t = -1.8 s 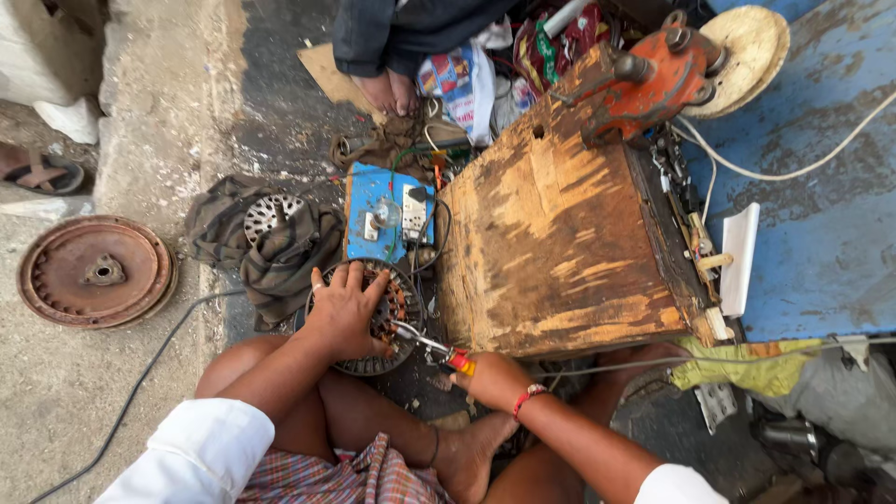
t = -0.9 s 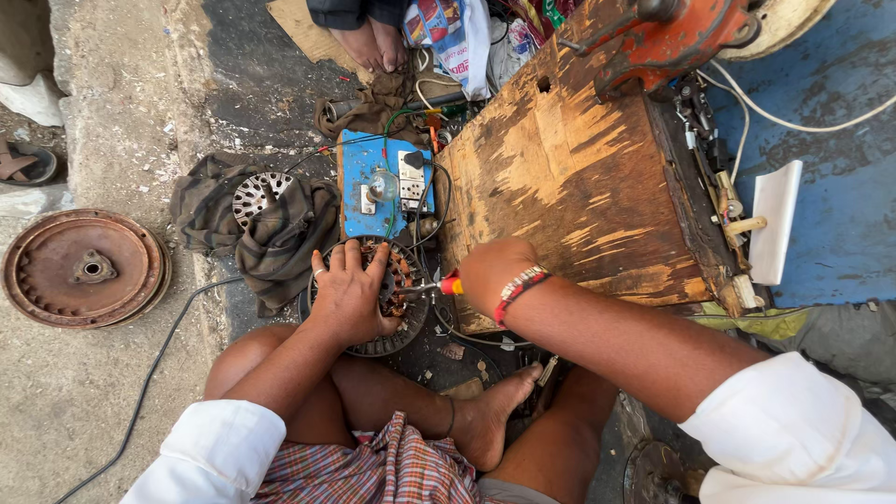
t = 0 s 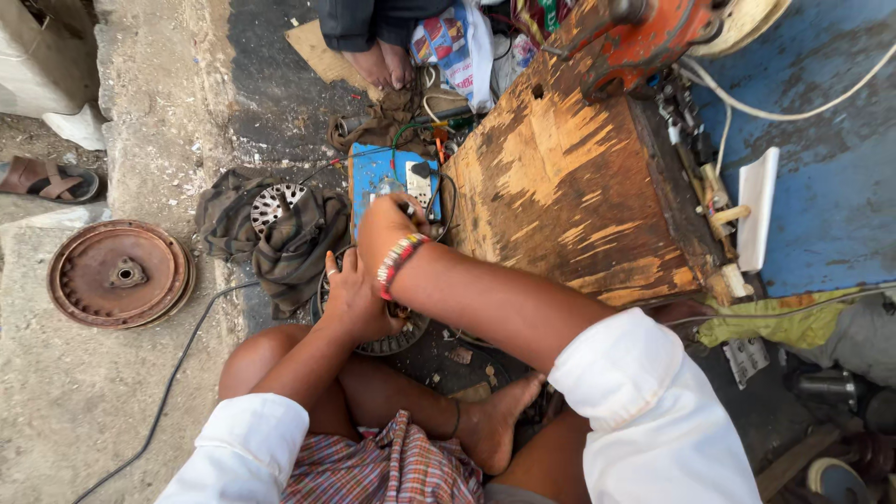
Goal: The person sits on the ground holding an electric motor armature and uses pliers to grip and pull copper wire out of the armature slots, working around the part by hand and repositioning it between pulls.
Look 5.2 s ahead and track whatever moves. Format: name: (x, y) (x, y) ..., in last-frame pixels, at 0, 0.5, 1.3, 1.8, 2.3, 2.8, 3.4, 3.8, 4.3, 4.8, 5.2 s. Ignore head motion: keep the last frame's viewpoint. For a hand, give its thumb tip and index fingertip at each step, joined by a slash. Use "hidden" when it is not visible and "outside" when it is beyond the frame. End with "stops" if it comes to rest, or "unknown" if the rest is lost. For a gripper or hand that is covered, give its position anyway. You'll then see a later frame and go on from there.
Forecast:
red and yellow handled cutting pliers: (452, 306) (464, 319) (459, 322) (454, 333) (465, 353) (466, 370) (472, 371) (469, 363) (476, 345) (471, 333) (465, 324)
motor armature with copper windings: (378, 294) (387, 285) (394, 279) (404, 279) (406, 290) (404, 289) (404, 289) (404, 291) (400, 289) stops
left hand: (404, 320)/(392, 250) (405, 324)/(392, 239) (413, 310)/(402, 235) (420, 314)/(415, 237) (420, 328)/(417, 249) (438, 353)/(419, 317) (482, 369)/(480, 362) (419, 335)/(405, 254) (408, 332)/(400, 257) (416, 328)/(398, 246) (417, 322)/(397, 244)
right hand: (394, 292)/(409, 257) (491, 335)/(505, 322) (453, 333)/(471, 327) (440, 329)/(457, 324) (455, 370)/(464, 353) (469, 393)/(474, 382) (478, 404)/(469, 387) (473, 393)/(474, 374) (486, 370)/(495, 357) (489, 353)/(493, 341) (468, 343)/(482, 329)

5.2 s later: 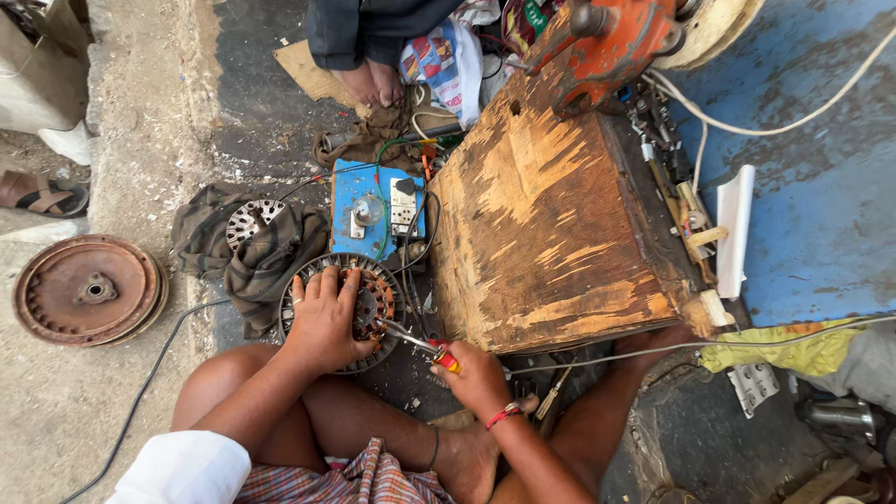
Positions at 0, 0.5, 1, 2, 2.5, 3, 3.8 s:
red and yellow handled cutting pliers: (430, 349) (428, 356) (426, 356) (427, 349) (424, 353) (413, 331) (439, 368)
left hand: (373, 346)/(353, 263) (374, 344)/(353, 261) (431, 376)/(415, 350) (372, 343)/(355, 255) (367, 345)/(377, 266) (369, 332)/(376, 251) (327, 363)/(384, 286)
right hand: (432, 369)/(448, 354) (433, 380)/(444, 375) (435, 382)/(442, 374) (434, 372)/(449, 351) (421, 365)/(434, 350) (398, 322)/(409, 304) (444, 395)/(450, 380)

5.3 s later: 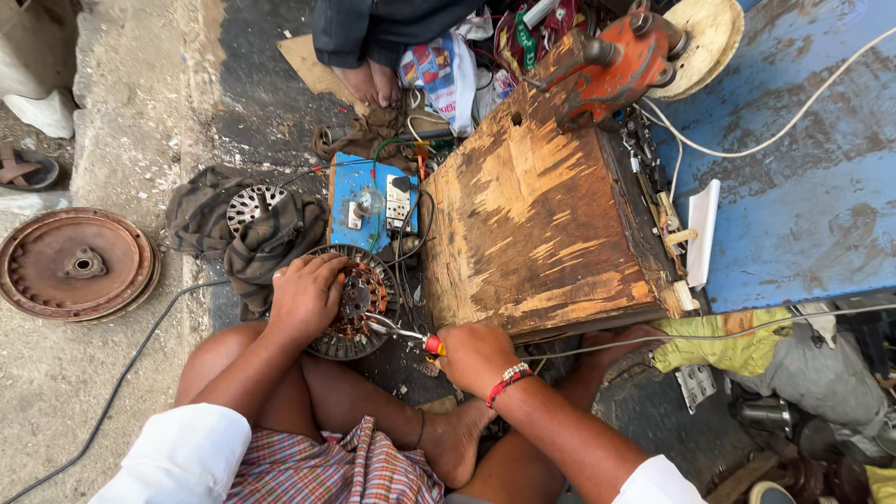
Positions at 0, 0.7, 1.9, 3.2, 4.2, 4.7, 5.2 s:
left hand: (346, 272)/(348, 251) (349, 266)/(355, 249) (352, 264)/(362, 247) (349, 271)/(370, 251) (358, 264)/(370, 245) (367, 263)/(382, 244) (392, 264)/(367, 252)
right hand: (441, 358)/(447, 349) (447, 342)/(443, 338) (410, 371)/(426, 346) (407, 366)/(424, 342) (414, 369)/(431, 360) (408, 366)/(422, 356) (427, 361)/(449, 356)

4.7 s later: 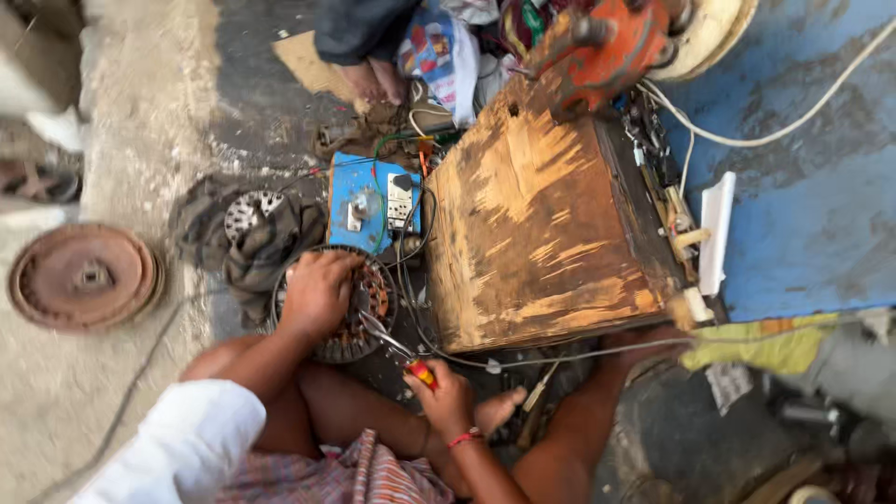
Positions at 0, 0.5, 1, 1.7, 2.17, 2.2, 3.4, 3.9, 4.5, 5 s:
red and yellow handled cutting pliers: (407, 360) (412, 343) (409, 357) (411, 348) (414, 349) (415, 349) (422, 340) (421, 322) (380, 288) (419, 353)
left hand: (353, 269)/(368, 248) (380, 268)/(355, 256) (378, 267)/(365, 259) (381, 266)/(367, 253) (377, 263)/(365, 253) (377, 264)/(365, 253) (372, 258)/(355, 251) (364, 256)/(350, 246) (371, 263)/(358, 255) (374, 265)/(359, 259)
right hand: (403, 372)/(420, 361) (422, 367)/(446, 361) (406, 368)/(427, 357) (415, 367)/(441, 361) (410, 368)/(434, 352) (411, 369)/(433, 350) (427, 367)/(439, 362) (440, 338)/(461, 332) (401, 270)/(405, 263) (416, 369)/(430, 353)

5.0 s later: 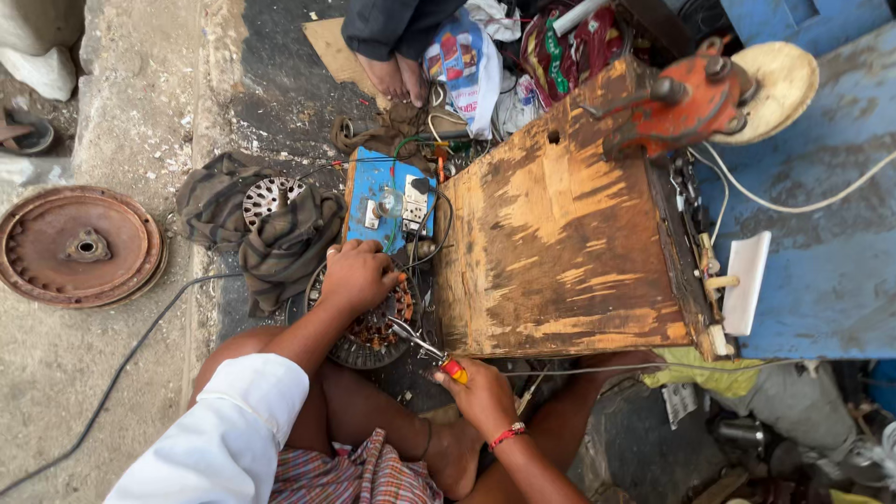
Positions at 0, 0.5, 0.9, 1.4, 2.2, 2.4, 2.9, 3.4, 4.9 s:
red and yellow handled cutting pliers: (438, 358) (432, 350) (426, 355) (424, 351) (426, 359) (433, 351) (444, 323) (447, 323) (432, 366)
left hand: (410, 270)/(392, 262) (408, 268)/(391, 258) (414, 268)/(397, 260) (418, 269)/(403, 258) (406, 269)/(393, 258) (403, 264)/(390, 256) (401, 261)/(388, 250) (402, 260)/(384, 250) (416, 326)/(395, 255)
right hand: (435, 373)/(448, 358) (430, 365)/(447, 364) (418, 365)/(435, 359) (424, 372)/(440, 354) (426, 385)/(447, 383) (439, 376)/(463, 373) (484, 333)/(486, 323) (477, 335)/(486, 322) (432, 395)/(437, 391)

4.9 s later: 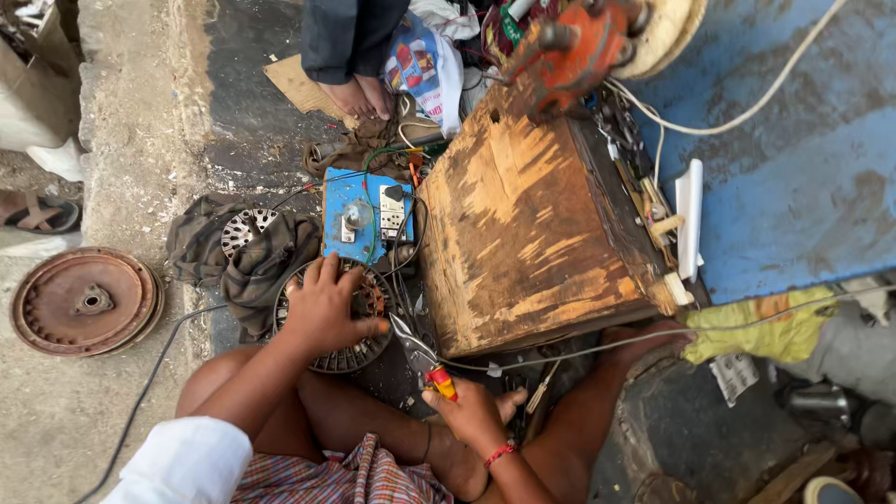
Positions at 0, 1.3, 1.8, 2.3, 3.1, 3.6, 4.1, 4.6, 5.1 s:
left hand: (388, 326)/(360, 260) (346, 355)/(369, 282) (354, 348)/(372, 276) (349, 347)/(365, 279) (348, 354)/(364, 283) (417, 353)/(402, 351) (421, 340)/(427, 348) (424, 354)/(429, 357) (353, 271)/(345, 247)
right hand: (428, 395)/(437, 390) (448, 382)/(442, 345) (433, 381)/(439, 363) (436, 371)/(439, 359) (411, 383)/(429, 367) (421, 385)/(417, 364) (438, 394)/(445, 375) (434, 391)/(433, 379) (430, 382)/(432, 363)

